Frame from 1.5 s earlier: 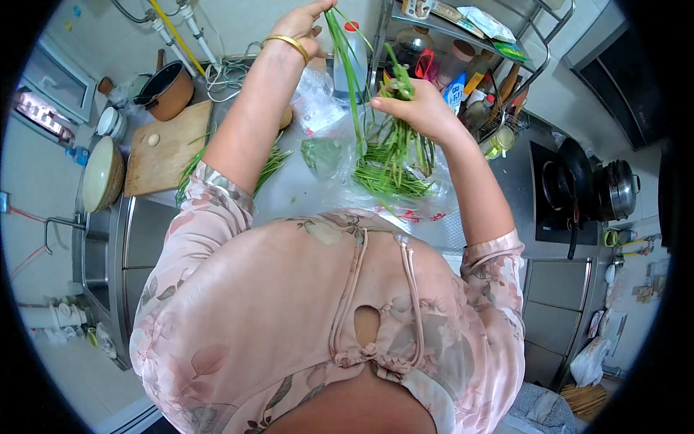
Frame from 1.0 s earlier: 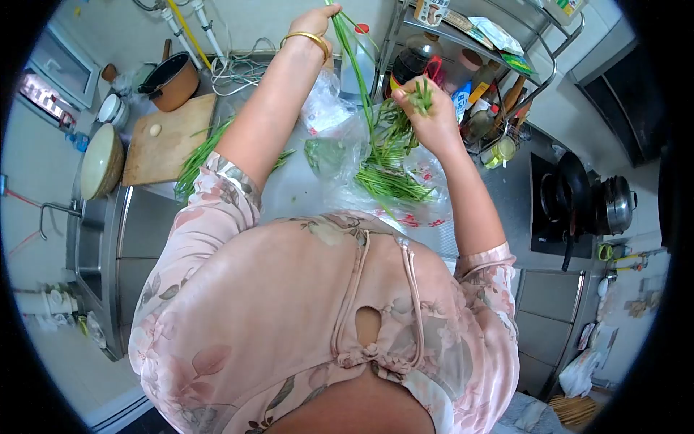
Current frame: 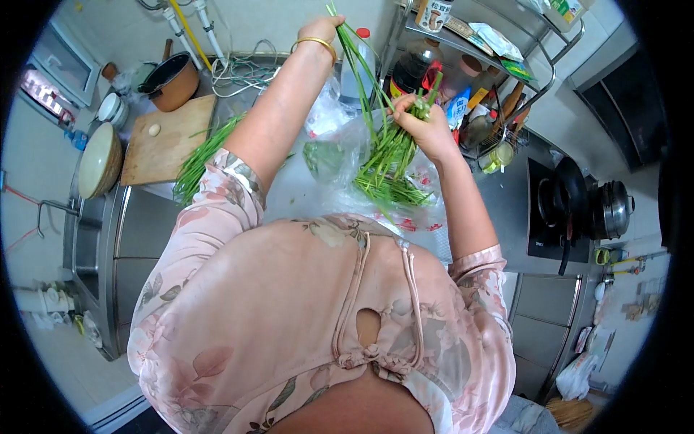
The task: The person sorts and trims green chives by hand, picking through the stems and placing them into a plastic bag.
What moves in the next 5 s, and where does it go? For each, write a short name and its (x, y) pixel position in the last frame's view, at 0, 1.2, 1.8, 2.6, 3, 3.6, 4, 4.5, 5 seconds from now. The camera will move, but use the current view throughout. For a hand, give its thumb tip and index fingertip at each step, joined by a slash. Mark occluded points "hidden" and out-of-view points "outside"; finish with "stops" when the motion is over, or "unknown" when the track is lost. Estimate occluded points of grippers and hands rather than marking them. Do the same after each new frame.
bunch of chive trimmings: (403, 132) (383, 100) (405, 109) (374, 124) (369, 121) (365, 137) (459, 174) (430, 210) (428, 219)
small bunch of green chives: (354, 54) (360, 51) (347, 52) (339, 42) (337, 40) (331, 35) (222, 88) (240, 149) hidden
left hand: (346, 11)/(322, 23) (358, 19)/(356, 25) (330, 16)/(325, 30) (321, 7)/(322, 11) (321, 10)/(335, 20) outside/(318, 1) (226, 60)/(228, 64) (248, 134)/(244, 123) (390, 212)/(399, 207)
right hand: (396, 114)/(399, 116) (367, 72)/(372, 74) (396, 86)/(398, 87) (352, 97)/(355, 98) (351, 91)/(353, 93) (352, 110)/(350, 117) (456, 150)/(451, 151) (426, 200)/(427, 197) (417, 205)/(425, 203)

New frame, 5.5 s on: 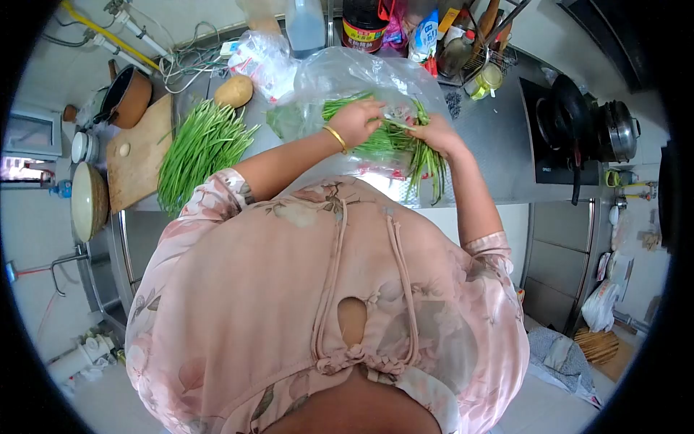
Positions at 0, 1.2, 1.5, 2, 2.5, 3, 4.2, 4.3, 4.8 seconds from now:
bunch of chive trimmings: (425, 150) (423, 75) (389, 64) (416, 55) (367, 58) (361, 74) (401, 70) (391, 70) (410, 74)
few green chive stalks: (388, 122) (344, 14) (338, 5) outside outside outside outside outside outside
left hand: (379, 122)/(382, 114) outside outside outside outside outside outside outside outside
right hand: (408, 131)/(411, 128) (387, 55)/(390, 50) (357, 40)/(358, 38) (391, 22)/(390, 25) (333, 22)/(343, 26) (337, 38)/(346, 44) (381, 39)/(391, 44) (370, 38)/(379, 39) (389, 48)/(393, 51)

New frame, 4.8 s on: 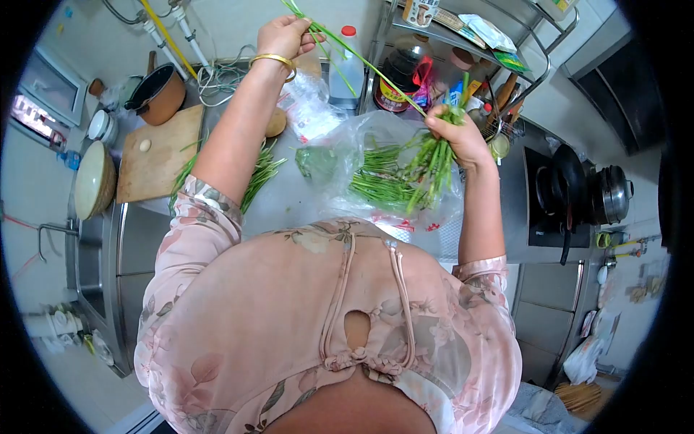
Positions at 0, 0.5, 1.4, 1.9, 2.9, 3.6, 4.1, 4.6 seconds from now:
bunch of chive trimmings: (440, 143) (463, 134) (387, 127) (409, 129) (491, 237) (476, 220) (481, 155) (436, 119)
few green chive stalks: (327, 37) (315, 38) (306, 79) (255, 113) hidden hidden hidden hidden
thick handful of green chives: hidden hidden hidden hidden (397, 190) (394, 174) (394, 118) (384, 87)
left hand: (307, 19)/(311, 22) (293, 17)/(296, 20) (286, 66)/(289, 68) (243, 107)/(245, 108) (388, 187)/(390, 186) (383, 178)/(390, 168) (412, 90)/(424, 95) (394, 53)/(408, 60)
right hand: (428, 120)/(430, 121) (448, 110)/(454, 112) (375, 97)/(375, 96) (409, 106)/(409, 101) (494, 216)/(494, 218) (472, 201)/(473, 201) (469, 137)/(474, 137) (415, 103)/(418, 99)

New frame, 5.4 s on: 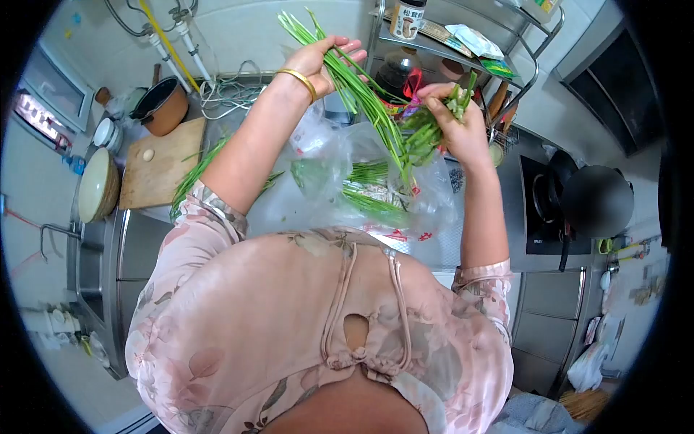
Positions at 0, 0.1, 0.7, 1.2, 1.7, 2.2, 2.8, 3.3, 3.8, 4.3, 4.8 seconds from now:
bunch of chive trimmings: (436, 125) (437, 131) (409, 132) (412, 133) (423, 120) (384, 127) (406, 112) (383, 140) (382, 140) (407, 130) (378, 139)
thick handful of green chives: (352, 85) (350, 85) (341, 90) (332, 103) (336, 98) (348, 91) (346, 94) (348, 91) (350, 88) (351, 93) (348, 85)
left hand: (337, 36)/(348, 40) (335, 36)/(347, 41) (347, 48)/(356, 60) (348, 61)/(358, 72) (348, 59)/(356, 67) (356, 61)/(361, 65) (354, 58)/(360, 72) (342, 53)/(350, 63) (343, 54)/(353, 64) (334, 59)/(341, 64) (334, 60)/(342, 64)
right hand: (431, 101)/(430, 97) (431, 110)/(429, 107) (389, 116)/(391, 117) (393, 111)/(393, 117) (418, 89)/(419, 93) (364, 116)/(365, 106) (400, 87)/(401, 83) (367, 128)/(371, 116) (368, 124)/(372, 113) (398, 113)/(400, 103) (358, 121)/(370, 114)

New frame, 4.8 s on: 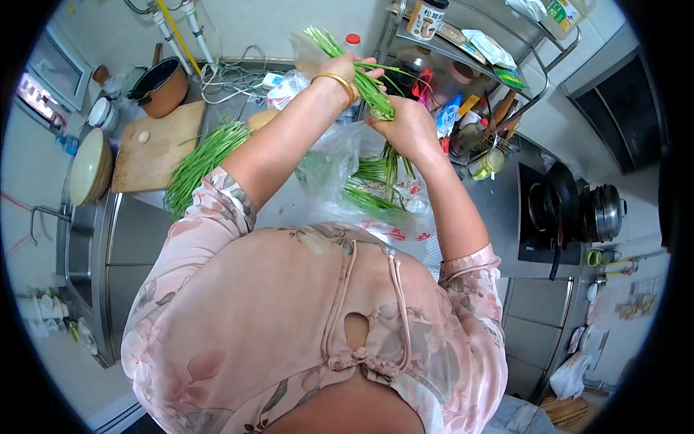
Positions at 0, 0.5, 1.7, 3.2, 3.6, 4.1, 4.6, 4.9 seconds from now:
bunch of chive trimmings: (390, 139) (385, 130) (418, 134) (435, 157) (447, 155) (415, 142) (394, 142) (406, 143)
thick handful of green chives: (362, 80) (366, 78) (346, 67) (340, 71) (332, 63) (340, 66) stops
left hand: (350, 53)/(358, 58) (351, 52)/(359, 57) (331, 33)/(340, 38) (315, 36)/(325, 38) (306, 39)/(326, 41) (318, 41)/(336, 43) (319, 38)/(335, 41) (316, 36)/(329, 39)
right hand: (372, 119)/(384, 113) (376, 112)/(380, 106) (387, 123)/(400, 113) (414, 139)/(420, 136) (446, 141)/(448, 147) (399, 122)/(401, 112) (380, 119)/(385, 122) (397, 122)/(399, 125)

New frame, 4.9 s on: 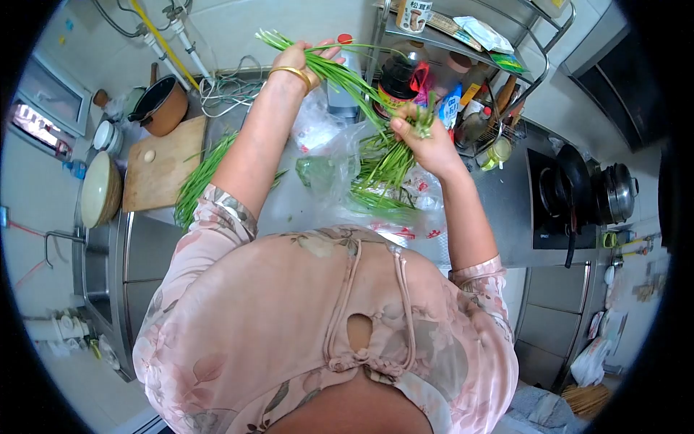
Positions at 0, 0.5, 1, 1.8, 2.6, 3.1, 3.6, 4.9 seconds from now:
bunch of chive trimmings: (403, 143) (386, 122) (382, 124) (411, 153) (463, 179) (434, 213) (451, 230) (469, 210)
thick handful of green chives: (329, 71) (341, 71) (346, 70) (334, 65) (221, 119) (238, 171) hidden hidden
left hand: (303, 42)/(316, 44) (321, 43)/(333, 47) (330, 43)/(339, 47) (306, 40)/(325, 40) (227, 87)/(230, 98) (252, 160)/(243, 141) (362, 213)/(364, 212) (379, 177)/(379, 166)
right hand: (392, 123)/(395, 125) (373, 97)/(379, 97) (370, 101)/(374, 96) (398, 138)/(402, 136) (456, 162)/(458, 159) (426, 200)/(428, 193) (443, 217)/(448, 210) (469, 193)/(472, 199)

